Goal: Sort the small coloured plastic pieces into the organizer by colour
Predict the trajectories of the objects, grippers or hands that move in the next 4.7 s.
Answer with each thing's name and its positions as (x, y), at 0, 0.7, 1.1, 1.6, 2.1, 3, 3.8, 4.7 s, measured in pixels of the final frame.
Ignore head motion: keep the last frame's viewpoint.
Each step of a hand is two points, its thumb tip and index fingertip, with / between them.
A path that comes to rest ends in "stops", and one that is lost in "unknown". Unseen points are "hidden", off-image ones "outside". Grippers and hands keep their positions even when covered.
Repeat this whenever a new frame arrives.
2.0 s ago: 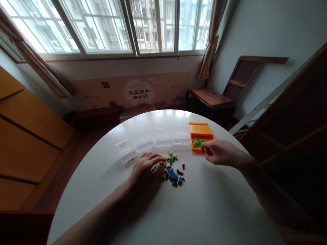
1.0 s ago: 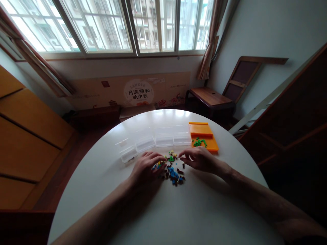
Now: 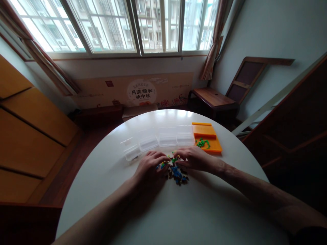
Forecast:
small green plastic piece: (174, 157) (175, 157) (187, 153) (205, 142) hidden hidden hidden hidden
small light green plastic piece: hidden hidden hidden hidden hidden (171, 160) (179, 145) (178, 145)
right hand: (176, 162)/(176, 160) (178, 161)/(178, 161) (189, 155)/(188, 153) (206, 142)/(205, 141) (205, 140)/(202, 139) (173, 163)/(172, 162) (195, 138)/(195, 140) (185, 150)/(179, 147)

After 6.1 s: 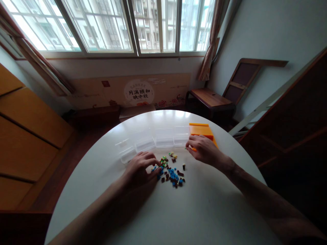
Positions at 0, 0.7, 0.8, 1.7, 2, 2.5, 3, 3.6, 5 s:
small light green plastic piece: (186, 148) (195, 146) hidden hidden hidden hidden hidden hidden hidden
right hand: (187, 147)/(188, 149) (197, 145)/(199, 147) (195, 145)/(198, 147) (176, 158)/(175, 159) (196, 143)/(194, 144) (188, 149)/(187, 151) (175, 164)/(167, 164) (183, 150)/(183, 152) (190, 147)/(191, 148)

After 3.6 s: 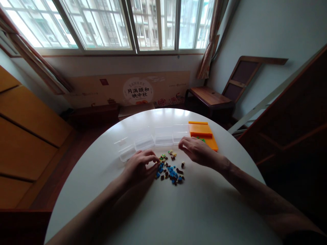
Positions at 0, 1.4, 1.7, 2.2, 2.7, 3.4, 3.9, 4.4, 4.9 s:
small green plastic piece: hidden hidden hidden hidden (159, 159) (168, 161) (192, 138) hidden hidden
left hand: (159, 164)/(159, 164) (160, 164)/(160, 165) (160, 163)/(159, 165) (160, 163)/(159, 165) (158, 158)/(158, 160) (168, 162)/(168, 164) (159, 154)/(156, 153) (161, 158)/(160, 155) (168, 167)/(166, 167)
right hand: (182, 148)/(181, 150) (189, 145)/(189, 147) (188, 146)/(188, 148) (188, 147)/(188, 149) (185, 148)/(184, 151) (168, 165)/(169, 164) (194, 140)/(192, 141) (185, 146)/(184, 147) (167, 170)/(168, 166)

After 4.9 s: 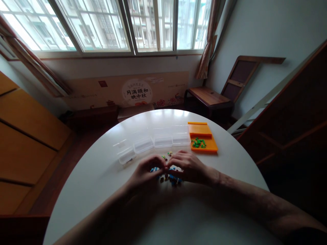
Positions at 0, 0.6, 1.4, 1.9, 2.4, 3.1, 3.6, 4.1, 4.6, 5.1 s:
left hand: (168, 170)/(166, 169) (156, 166)/(157, 164) (160, 166)/(161, 166) (160, 168)/(161, 167) (160, 168)/(160, 169) (167, 173)/(165, 172) (158, 164)/(159, 164) (158, 165)/(161, 164) (164, 167)/(165, 167) (170, 171)/(170, 172)
right hand: (167, 172)/(168, 168) (194, 144)/(194, 145) (200, 143)/(197, 140) (195, 149)/(193, 149) (192, 151)/(190, 152) (169, 173)/(171, 171) (183, 152)/(185, 155) (192, 144)/(193, 144) (176, 165)/(177, 163) (171, 172)/(171, 171)

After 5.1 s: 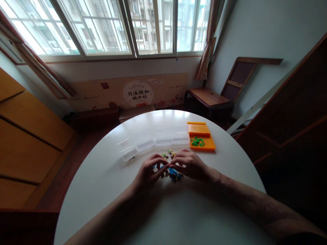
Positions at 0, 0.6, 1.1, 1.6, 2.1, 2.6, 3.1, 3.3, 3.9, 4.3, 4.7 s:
small green plastic piece: hidden hidden hidden hidden hidden hidden (162, 158) (163, 158) (199, 142) hidden hidden
small light green plastic piece: hidden hidden hidden hidden hidden hidden hidden (158, 160) (183, 144) (195, 138) hidden
left hand: (169, 166)/(169, 166) (158, 160)/(162, 155) (160, 162)/(163, 158) (159, 162)/(162, 158) (158, 162)/(158, 161) (157, 161)/(157, 162) (157, 160)/(156, 162) (156, 160)/(156, 162) (182, 143)/(182, 145) (194, 138)/(194, 140) (177, 142)/(177, 144)
right hand: (170, 167)/(171, 166) (190, 142)/(192, 145) (188, 145)/(188, 145) (173, 167)/(162, 160) (170, 166)/(159, 160) (168, 162)/(165, 162) (163, 160)/(166, 159) (163, 159)/(164, 159) (199, 143)/(199, 144) (204, 138)/(204, 139) (198, 142)/(198, 143)

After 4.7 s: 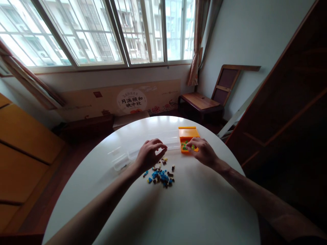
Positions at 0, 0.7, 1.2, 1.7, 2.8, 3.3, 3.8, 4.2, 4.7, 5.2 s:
small light green plastic piece: hidden hidden (160, 161) (161, 160) (181, 143) hidden hidden hidden hidden hidden
left hand: (166, 149)/(167, 150) (152, 165)/(154, 163) (151, 165)/(153, 165) (151, 165)/(152, 165) (151, 164)/(151, 165) (150, 162)/(152, 162) stops
right hand: (187, 147)/(187, 149) (160, 160)/(159, 160) (161, 161)/(160, 162) (162, 159)/(160, 160) (183, 145)/(182, 146) (161, 169)/(154, 165) (159, 169)/(151, 165) (158, 168)/(155, 168) (156, 169)/(156, 170) (184, 143)/(184, 144)

